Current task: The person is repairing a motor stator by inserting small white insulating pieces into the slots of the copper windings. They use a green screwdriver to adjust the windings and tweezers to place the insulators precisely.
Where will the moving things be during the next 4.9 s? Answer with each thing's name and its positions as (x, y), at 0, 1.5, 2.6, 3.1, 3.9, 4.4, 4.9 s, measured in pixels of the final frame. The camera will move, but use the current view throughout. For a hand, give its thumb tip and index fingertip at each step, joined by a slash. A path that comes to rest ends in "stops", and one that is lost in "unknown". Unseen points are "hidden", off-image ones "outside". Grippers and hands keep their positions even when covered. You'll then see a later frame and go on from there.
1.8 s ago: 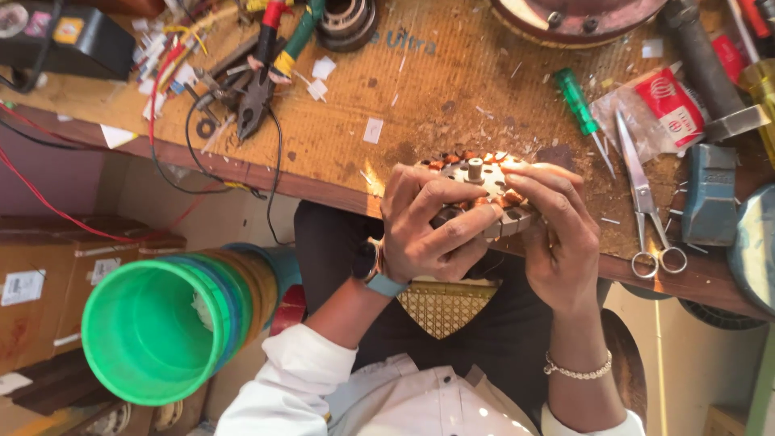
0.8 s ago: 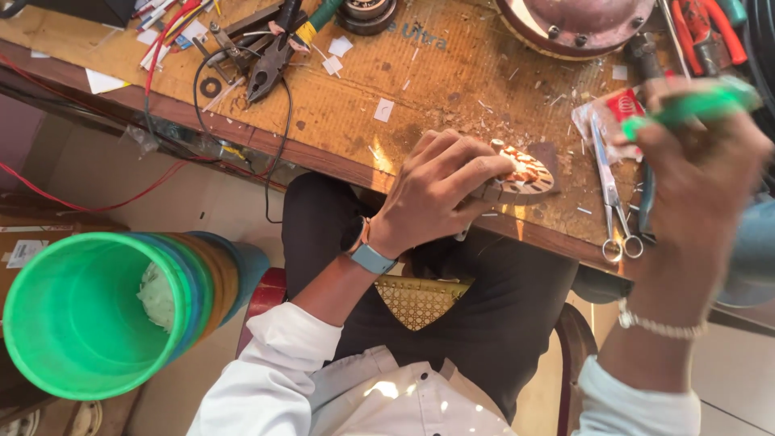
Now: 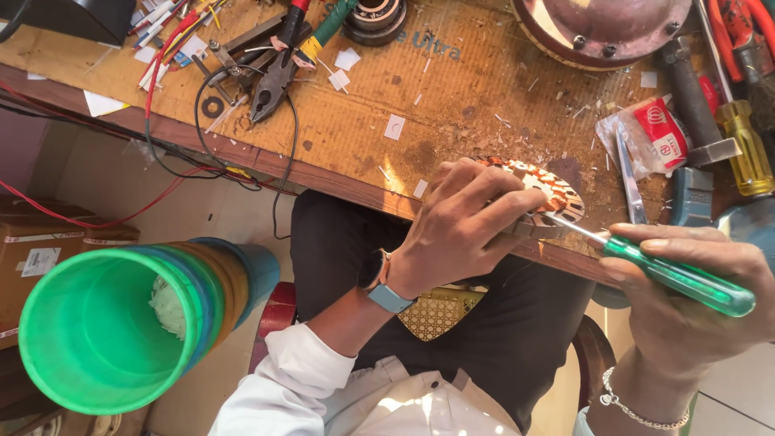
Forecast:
round motor stator with copper windings: (518, 194) (536, 196) (542, 206) (535, 204) (537, 192) (533, 175) (525, 171)
green-handled screwdriver: (642, 258) (682, 276) (625, 298) (600, 308) (714, 310) (762, 276) (651, 194)
left hand: (531, 227)/(543, 193) (521, 226)/(554, 200) (542, 233)/(570, 208) (542, 236)/(569, 209) (534, 224)/(556, 190) (526, 196)/(536, 156) (525, 190)/(532, 148)
right hand: (606, 251)/(668, 246) (652, 268)/(694, 261) (585, 275)/(623, 275) (571, 282)/(594, 274) (708, 325)/(700, 287) (736, 284)/(724, 245) (613, 178)/(626, 165)

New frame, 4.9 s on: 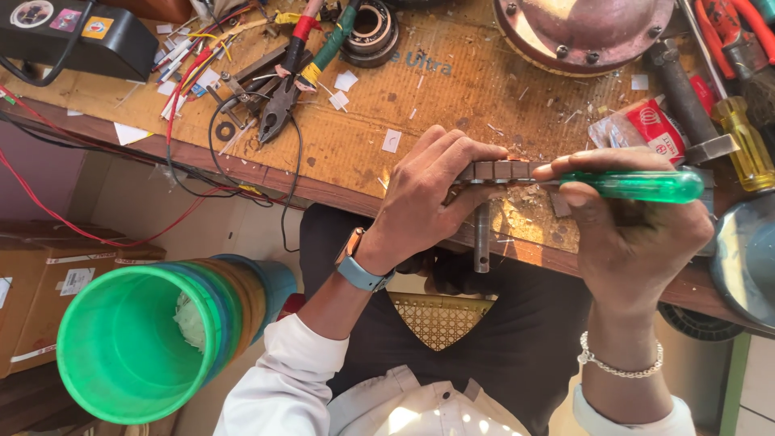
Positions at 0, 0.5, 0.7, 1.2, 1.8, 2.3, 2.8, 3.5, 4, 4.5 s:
round motor stator with copper windings: (496, 172) (486, 161) (488, 156) (488, 156) (483, 154) (489, 154) (489, 169) (492, 176) (494, 178) (516, 172)
green-handled screwdriver: (599, 184) (587, 214) (637, 195) (632, 186) (569, 224) (607, 144) (567, 140) stops
left hand: (499, 190)/(501, 151) (489, 177)/(484, 137) (487, 173)/(480, 135) (485, 175)/(478, 139) (481, 172)/(474, 134) (483, 174)/(498, 134) (494, 204)/(502, 155) (468, 209)/(491, 164) (481, 199)/(500, 164) (517, 189)/(537, 157)
right hand: (565, 172)/(582, 161) (561, 196)/(577, 178) (614, 184)/(615, 155) (591, 168)/(610, 138) (526, 189)/(547, 182) (583, 145)/(597, 116) (561, 193)/(559, 158) (520, 203)/(517, 146) (513, 193)/(516, 146) (549, 194)/(565, 143)

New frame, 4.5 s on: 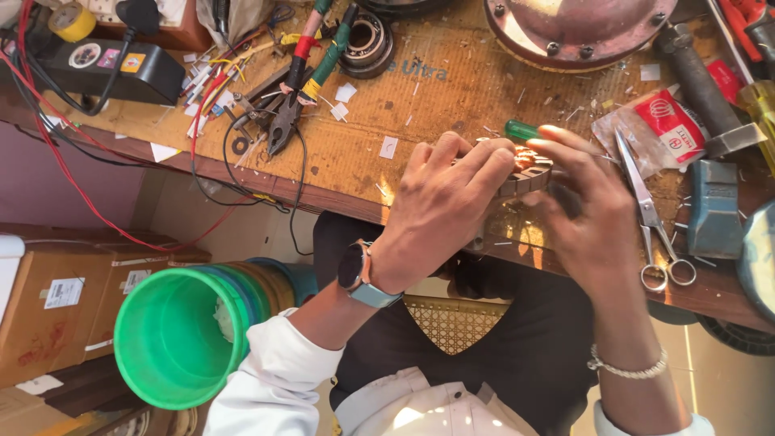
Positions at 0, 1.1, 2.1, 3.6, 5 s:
round motor stator with copper windings: (496, 172) (510, 163) stops
steel scissors: (648, 212) (661, 209) (662, 297) (482, 329) (619, 194)
small white insulating paper piece: (339, 111) hidden (325, 217) (452, 287) (486, 288)
left hand: (495, 189)/(509, 158) (379, 149)/(349, 117) (329, 223)/(317, 209) (450, 283)/(457, 284) (478, 289)/(479, 285)
right hand: (527, 193)/(537, 141) (685, 261)/(680, 253) (659, 344)/(706, 289) (476, 396)/(468, 362) (567, 277)/(582, 253)

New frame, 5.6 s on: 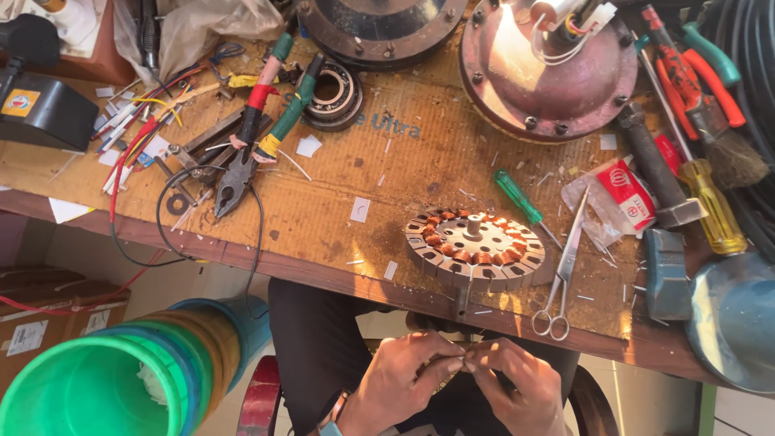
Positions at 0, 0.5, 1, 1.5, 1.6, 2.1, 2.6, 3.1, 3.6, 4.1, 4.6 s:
small white insulating paper piece: (465, 355) (454, 372) (457, 384) (482, 379) (493, 372) (463, 380) (434, 369) (434, 365) (433, 365) (461, 414) (506, 380)
left hand: (458, 364)/(455, 352) (447, 371)/(447, 367) (462, 394)/(458, 392) (480, 388)/(485, 381) (488, 389)/(492, 380) (459, 383)/(453, 371) (428, 371)/(428, 369) (441, 375)/(433, 373) (434, 374)/(427, 366) (453, 421)/(455, 410) outside/(518, 391)
right hand: (471, 361)/(478, 354) (462, 379)/(465, 370) (464, 380)/(469, 375) (479, 375)/(495, 361) (493, 353)/(500, 345) (465, 376)/(480, 378) (441, 386)/(451, 374) (435, 358)/(437, 353) (435, 366)/(439, 354) (470, 411)/(468, 401) (521, 385)/(516, 372)

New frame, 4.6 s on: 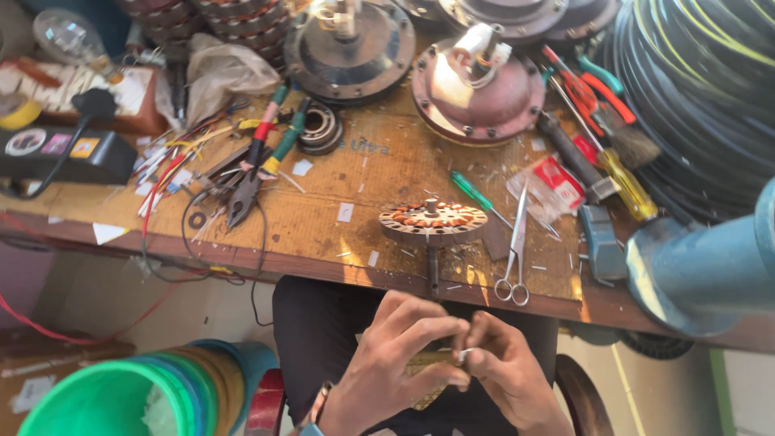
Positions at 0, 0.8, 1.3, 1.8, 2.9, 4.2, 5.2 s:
round motor stator with copper windings: (432, 222) (436, 230) (434, 221) (430, 235) (421, 238) (432, 244) (432, 248)
small white insulating paper piece: (465, 355) (509, 355) (525, 352) (532, 324) (438, 266) (461, 251) (469, 257)
left hand: (460, 375)/(455, 329) (437, 244)/(475, 220) (432, 229)/(448, 172) (435, 247)/(437, 196) (421, 246)/(433, 219) (439, 258)/(450, 213) (445, 263)/(458, 222)
right hand: (475, 353)/(474, 350) (513, 357)/(508, 341) (528, 351)/(527, 350) (532, 322)/(543, 309) (440, 255)/(451, 258) (467, 246)/(473, 244) (472, 254)/(485, 254)

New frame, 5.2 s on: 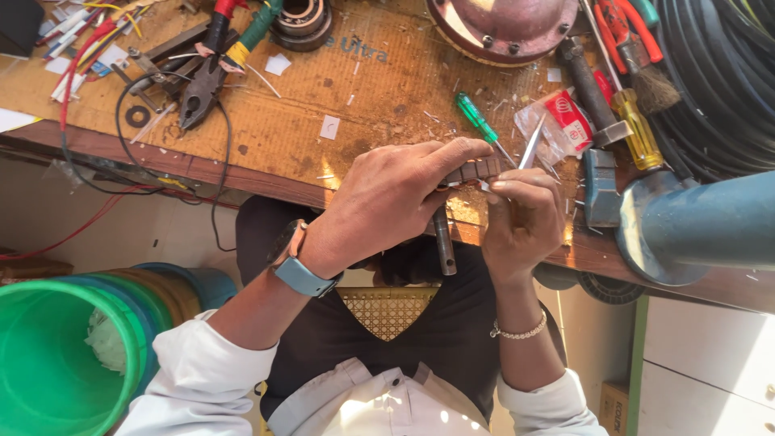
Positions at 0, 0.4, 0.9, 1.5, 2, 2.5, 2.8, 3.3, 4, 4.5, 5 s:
round motor stator with copper windings: (453, 173) (454, 178) (456, 182) (457, 180) (453, 179) (447, 177) (452, 177) (469, 176) (467, 176) (463, 181) (461, 179)
left hand: (461, 192)/(489, 143) (465, 196)/(487, 149) (463, 198)/(492, 153) (459, 198)/(490, 148) (460, 196)/(487, 149) (437, 198)/(462, 150) (455, 198)/(458, 155) (471, 198)/(464, 159) (468, 195)/(459, 164) (464, 200)/(451, 178) (467, 199)/(447, 174)
right hand: (488, 184)/(504, 185) (490, 187)/(506, 189) (493, 192)/(507, 194) (498, 188)/(513, 191) (488, 187)/(499, 192) (472, 187)/(483, 187) (480, 184)/(489, 184) (488, 190)/(498, 180) (494, 199)/(493, 181) (480, 190)/(484, 185) (491, 216)/(488, 184)

